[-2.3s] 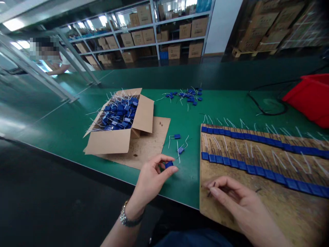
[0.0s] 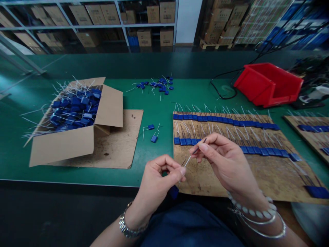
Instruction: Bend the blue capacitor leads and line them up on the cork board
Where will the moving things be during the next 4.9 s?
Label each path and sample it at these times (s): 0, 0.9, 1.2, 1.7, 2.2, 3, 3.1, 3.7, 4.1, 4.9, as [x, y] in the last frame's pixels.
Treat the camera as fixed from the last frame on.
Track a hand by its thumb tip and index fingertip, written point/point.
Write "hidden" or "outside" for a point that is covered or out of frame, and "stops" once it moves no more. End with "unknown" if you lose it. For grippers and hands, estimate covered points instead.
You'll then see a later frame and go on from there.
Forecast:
thin dark lead sleeves: [200, 145] [196, 150] [192, 153] [198, 150] [200, 148] [198, 153] [198, 156] [200, 157] [200, 159] [193, 161]
left hand: [187, 167]/[181, 174] [186, 168]/[180, 174] [186, 166]/[180, 173] [186, 168]/[180, 175] [186, 169]/[181, 175] [186, 169]/[182, 174] [187, 170]/[182, 174] [192, 176]/[187, 178] [191, 175]/[186, 178] [190, 168]/[185, 173]
right hand: [199, 145]/[201, 147] [196, 148]/[198, 150] [192, 152]/[193, 155] [197, 149]/[198, 149] [198, 148]/[200, 149] [198, 152]/[201, 153] [199, 154]/[202, 157] [200, 154]/[202, 158] [202, 155]/[202, 157] [196, 162]/[200, 158]

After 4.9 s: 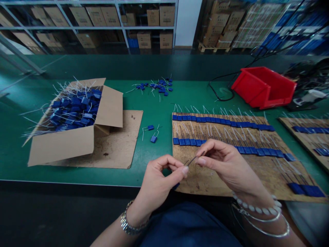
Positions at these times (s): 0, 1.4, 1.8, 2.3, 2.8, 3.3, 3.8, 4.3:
blue capacitor with wire leads: [175, 186] hidden [176, 186] [180, 168] [188, 165] [195, 163] [196, 166] [204, 172]
thin dark lead sleeves: [192, 161] [189, 164] [188, 162] [179, 147] [187, 155] [188, 156] [189, 157] hidden
left hand: [189, 167]/[184, 172] [190, 170]/[184, 174] [188, 167]/[184, 171] [182, 151]/[177, 153] [186, 150]/[184, 154] [191, 155]/[191, 162] [191, 148]/[188, 150] [206, 161]/[198, 165]
right hand: [195, 161]/[199, 157] [194, 159]/[199, 159] [191, 163]/[187, 142] [180, 172]/[181, 171] [188, 168]/[189, 168] [196, 165]/[193, 164] [196, 168]/[194, 168] [203, 175]/[202, 176]

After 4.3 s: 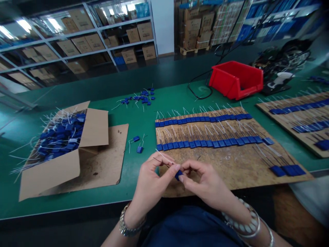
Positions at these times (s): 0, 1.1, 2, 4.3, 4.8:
blue capacitor with wire leads: [179, 175] [258, 163] hidden [274, 164] [274, 164]
blue capacitor with wire leads: [140, 149] [140, 149] [140, 149] [145, 130] [176, 163]
left hand: [178, 164]/[173, 169] [200, 171]/[186, 162] [184, 164]/[178, 159] [139, 124]/[136, 129] [177, 147]/[176, 153]
right hand: [180, 178]/[180, 179] [254, 170]/[258, 164] [238, 167]/[237, 162] [246, 88]/[246, 91] [222, 159]/[221, 161]

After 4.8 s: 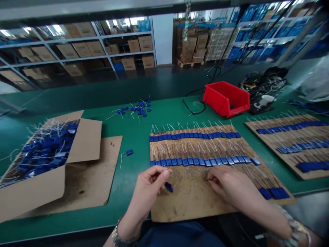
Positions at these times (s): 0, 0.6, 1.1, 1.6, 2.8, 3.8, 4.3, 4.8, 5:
blue capacitor with wire leads: [169, 187] [169, 167] [167, 171] hidden hidden hidden [175, 163] [177, 171] [176, 171]
thin dark lead sleeve: [201, 179] [201, 179] [201, 179] [201, 179] [201, 179] [203, 180] [203, 180] [196, 152] [195, 152]
left hand: [170, 170]/[169, 174] [185, 158]/[182, 155] [185, 156]/[177, 160] [183, 160]/[178, 165] [181, 157]/[176, 162] [188, 155]/[184, 159] [186, 151]/[182, 153] [191, 158]/[185, 163] [190, 158]/[184, 163]
right hand: [214, 179]/[213, 182] [209, 179]/[206, 183] [203, 151]/[204, 151] [196, 146]/[198, 148] [194, 147]/[197, 147] [190, 167]/[191, 150] [211, 181]/[206, 182] [196, 146]/[198, 145] [196, 146]/[199, 147]

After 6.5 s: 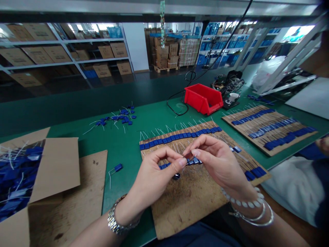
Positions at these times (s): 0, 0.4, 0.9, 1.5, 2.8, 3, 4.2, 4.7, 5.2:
blue capacitor with wire leads: [176, 176] [176, 177] [173, 169] [184, 161] [180, 164] [186, 164] [245, 183] [252, 176] [244, 181]
thin dark lead sleeve: [190, 155] [187, 155] [182, 151] hidden hidden hidden hidden hidden hidden
left hand: [188, 158]/[184, 164] [191, 162]/[185, 159] [181, 152]/[177, 151] [181, 152]/[178, 153] [178, 148]/[173, 155] [184, 153]/[180, 157] [181, 154]/[179, 154] [161, 177]/[153, 175] [117, 181]/[112, 179]
right hand: [191, 151]/[192, 152] [192, 153]/[188, 155] [173, 184]/[168, 162] [179, 166]/[173, 160] [177, 169]/[171, 165] [180, 166]/[174, 161] [229, 188]/[232, 182] [235, 183]/[242, 186] unknown

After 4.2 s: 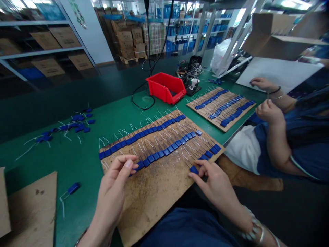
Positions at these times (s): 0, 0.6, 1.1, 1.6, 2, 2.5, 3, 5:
blue capacitor with wire leads: [194, 170] [200, 162] [194, 169] [194, 169] [194, 169] [194, 169] [194, 169] hidden
blue capacitor with wire leads: [73, 188] [73, 188] [73, 188] [110, 178] [165, 172] [162, 176] [162, 167] hidden
left hand: [130, 160]/[134, 157] [114, 190]/[110, 188] [64, 211]/[58, 210] [106, 185]/[100, 180] [163, 189]/[153, 162] [142, 172]/[138, 175] [141, 168]/[140, 156] unknown
right hand: [191, 174]/[194, 167] [196, 167]/[202, 168] unknown

